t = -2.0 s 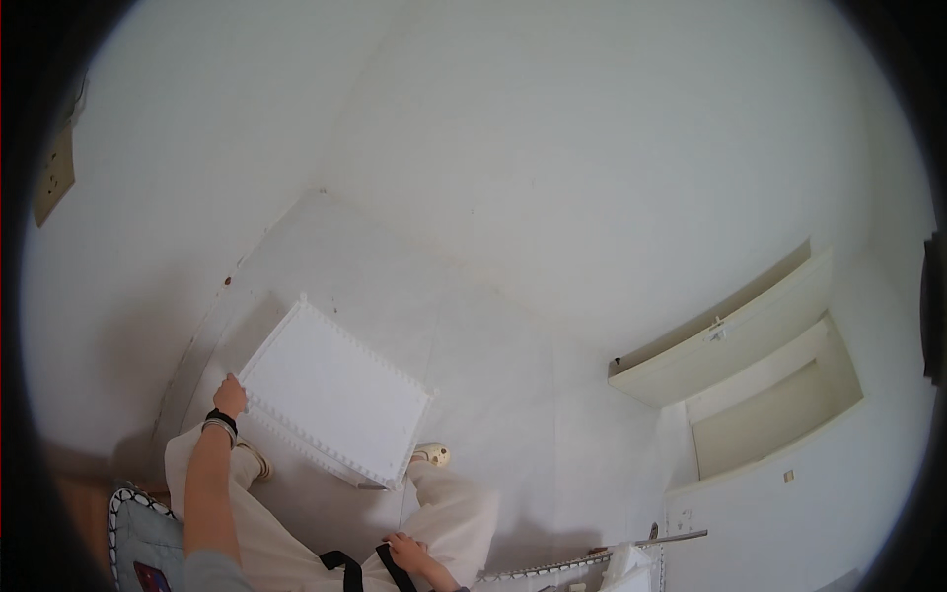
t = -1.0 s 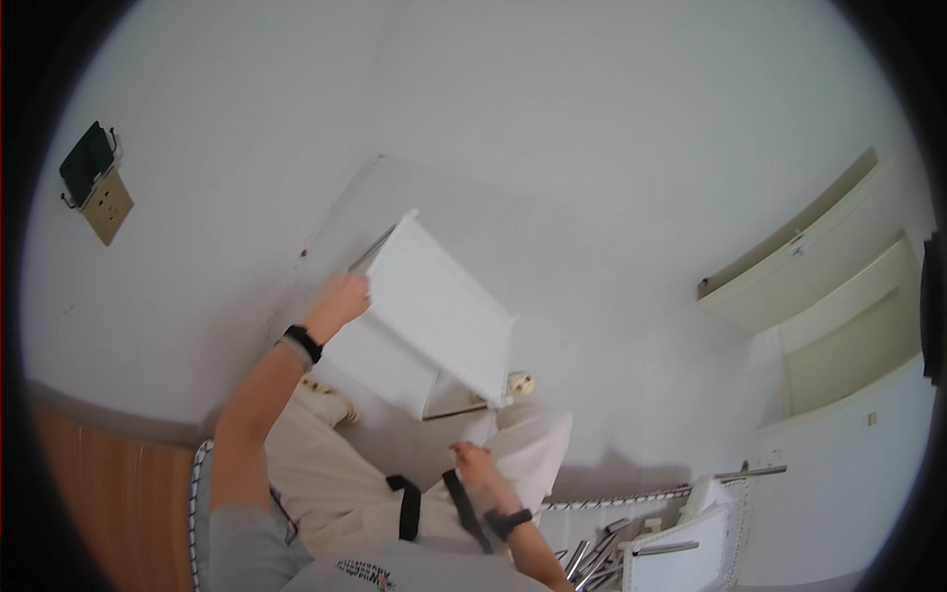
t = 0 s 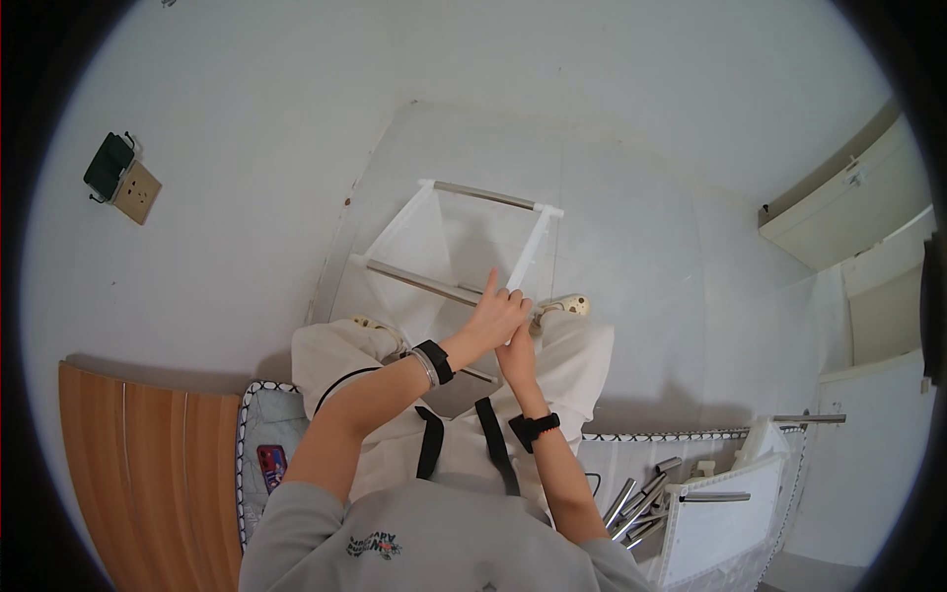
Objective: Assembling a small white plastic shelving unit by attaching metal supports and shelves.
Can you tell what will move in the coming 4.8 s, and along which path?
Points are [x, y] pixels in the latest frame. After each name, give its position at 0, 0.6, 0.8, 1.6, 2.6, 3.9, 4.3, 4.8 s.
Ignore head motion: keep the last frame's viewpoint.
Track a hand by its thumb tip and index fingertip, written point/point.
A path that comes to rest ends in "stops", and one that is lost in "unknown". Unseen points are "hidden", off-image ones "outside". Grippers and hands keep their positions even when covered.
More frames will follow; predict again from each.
white plastic shelving unit with metal rods: [459, 274] [460, 279] [457, 278] [464, 270] [467, 291] [478, 289] stops
left hand: [514, 316]/[516, 309] [468, 326]/[463, 299] [470, 324]/[453, 307] [467, 313]/[440, 306] [496, 353]/[472, 353] [538, 321]/[534, 320] stops
right hand: [495, 333]/[514, 316] [493, 332]/[514, 317] [493, 338]/[517, 321] [529, 314]/[530, 321] [538, 297]/[549, 292] [549, 260]/[557, 249] [550, 260]/[560, 249] [552, 258]/[565, 248]

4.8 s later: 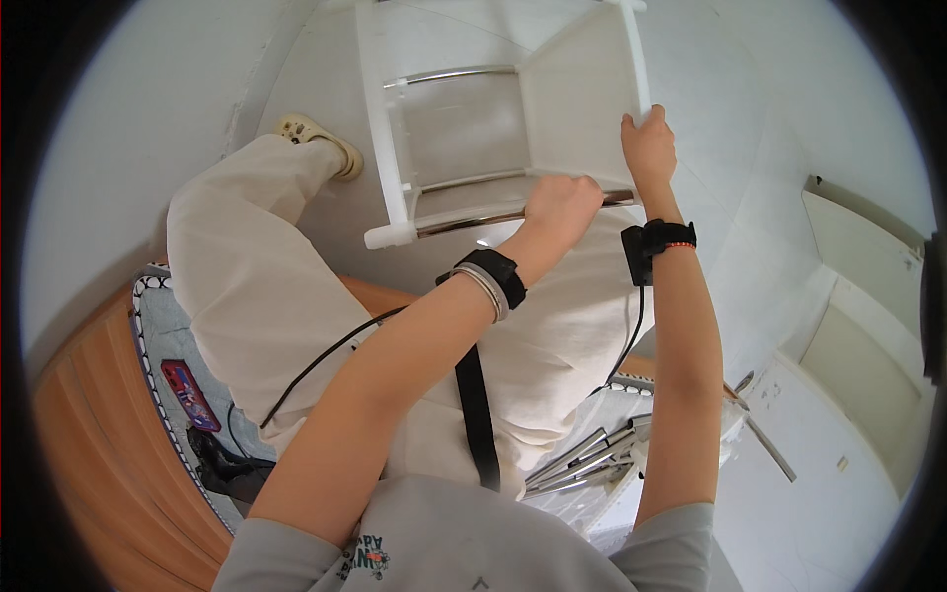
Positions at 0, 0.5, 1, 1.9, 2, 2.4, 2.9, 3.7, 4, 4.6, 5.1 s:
white plastic shelving unit with metal rods: [494, 118] [497, 121] [495, 119] [456, 123] [471, 149] [464, 144] [468, 134] [478, 117] stops
left hand: [582, 204]/[573, 203] [580, 208]/[573, 208] [585, 204]/[580, 207] [562, 229]/[556, 226] [541, 263]/[535, 262] [542, 266]/[530, 262] [544, 250]/[535, 243] [385, 274]/[373, 211] [367, 227]/[333, 155] [359, 219]/[314, 163] [362, 219]/[316, 159]
right hand: [629, 117]/[653, 113] [629, 116]/[648, 117] [633, 114]/[652, 117] [624, 107]/[646, 112] [650, 113]/[671, 119] [658, 107]/[677, 114] [653, 106]/[672, 113] [647, 104]/[665, 112] [650, 96]/[663, 108] [505, 226]/[510, 192] [444, 243]/[454, 222]

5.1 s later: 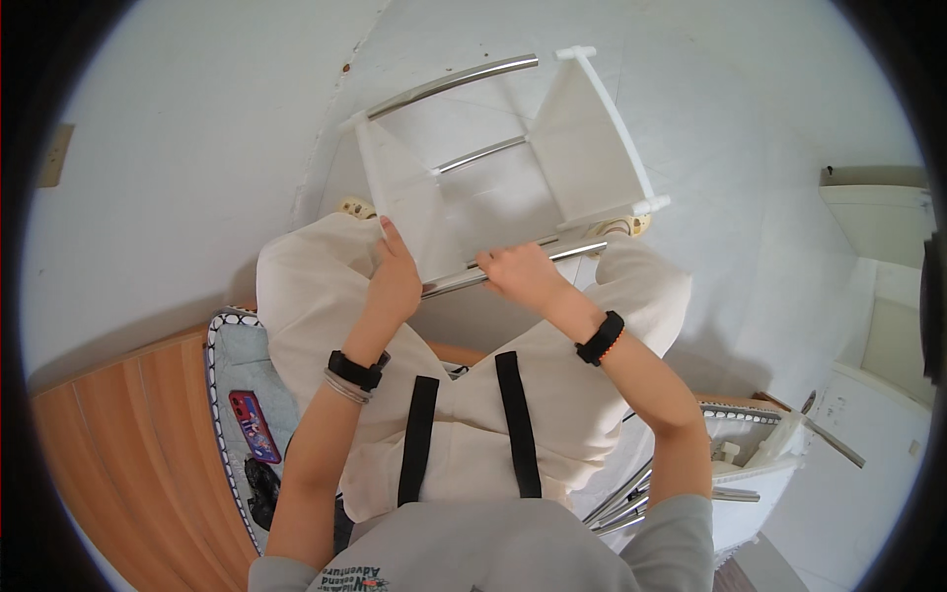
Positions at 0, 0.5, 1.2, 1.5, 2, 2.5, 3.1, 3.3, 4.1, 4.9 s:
white plastic shelving unit with metal rods: [496, 175] [485, 155] [489, 156] [490, 156] [494, 156] [491, 156] [499, 141] [508, 145] [534, 164] [527, 169]
left hand: [417, 272]/[377, 222] [376, 212]/[351, 168] [359, 190]/[342, 157] [357, 194]/[340, 162] [349, 175]/[337, 143] [331, 168]/[323, 139] [372, 172]/[353, 132] [397, 186]/[376, 141] [437, 227]/[416, 179] [449, 100]/[437, 67]
right hand: [485, 284]/[491, 265] [617, 156]/[634, 155] [640, 154]/[655, 164] [654, 151]/[665, 161] [668, 158]/[676, 171] [673, 159]/[679, 171] [656, 157]/[667, 170] [644, 153]/[657, 167] [556, 286]/[560, 282] [551, 269]/[551, 269]

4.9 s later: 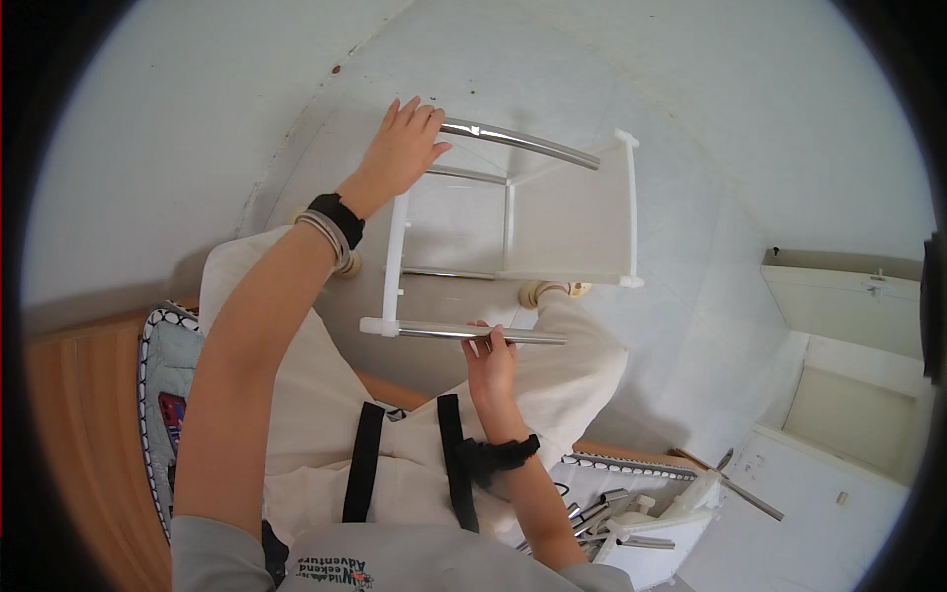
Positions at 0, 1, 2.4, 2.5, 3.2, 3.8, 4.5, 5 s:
white plastic shelving unit with metal rods: [500, 229] [477, 197] [482, 205] [482, 206] [480, 204] [479, 207] [476, 213] [471, 216]
left hand: [444, 143]/[443, 106] [500, 307]/[495, 273] [490, 293]/[478, 290] [489, 294]/[478, 289] [477, 355]/[460, 345] [472, 346]/[466, 345] [470, 348]/[461, 349] [489, 285]/[476, 271]
right hand: [500, 327]/[499, 326] [565, 230]/[566, 238] [560, 244]/[571, 249] [560, 243]/[570, 250] [559, 250]/[567, 254] [558, 250]/[567, 251] [556, 254]/[563, 255] [535, 262]/[540, 268]

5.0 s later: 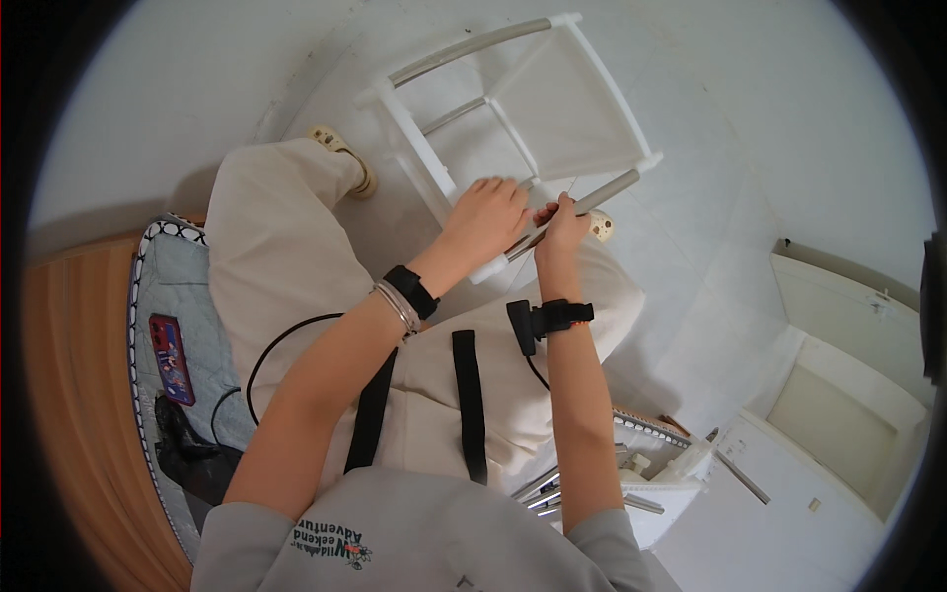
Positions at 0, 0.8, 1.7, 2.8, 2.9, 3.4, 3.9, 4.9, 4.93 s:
white plastic shelving unit with metal rods: [506, 136] [506, 138] [502, 150] [508, 147] [513, 155] [513, 164] [512, 139] [513, 112] [514, 112]
left hand: [522, 205]/[509, 188] [487, 273]/[471, 247] [477, 275]/[469, 276] [474, 235]/[451, 224] [460, 180]/[444, 167] [407, 104]/[397, 86] [413, 83]/[389, 90] [388, 140]/[386, 130] [385, 126]/[383, 118]
right hand: [565, 193]/[569, 200] [564, 196]/[568, 198] [545, 200]/[545, 213] [544, 208]/[539, 221] [543, 214]/[537, 227] [559, 217]/[557, 223] [602, 188]/[601, 199] [578, 193]/[573, 209] [576, 197]/[570, 214]

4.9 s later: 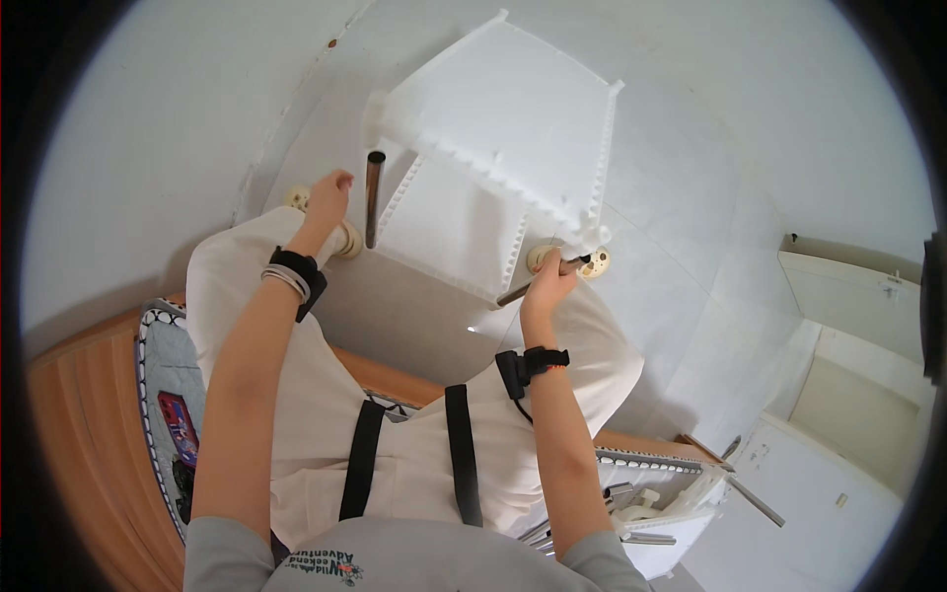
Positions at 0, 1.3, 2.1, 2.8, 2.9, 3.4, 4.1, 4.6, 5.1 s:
white plastic shelving unit with metal rods: [481, 163] [487, 181] [485, 206] [472, 219] [462, 212] [461, 188] [479, 214] [477, 211] [476, 205]
left hand: [355, 191]/[353, 182] [392, 217]/[384, 215] [412, 118]/[402, 90] [390, 76]/[395, 69] [364, 85]/[369, 78] [316, 184]/[314, 180] [350, 280]/[353, 274] [348, 270]/[349, 267] [343, 262]/[345, 257]
right hand: [555, 247]/[551, 265] [457, 299]/[459, 293] [483, 318]/[469, 312] [493, 323]/[476, 317] [503, 313]/[486, 305] [580, 238]/[579, 241] [566, 249]/[580, 230] [528, 275]/[528, 249] [504, 306]/[505, 246]

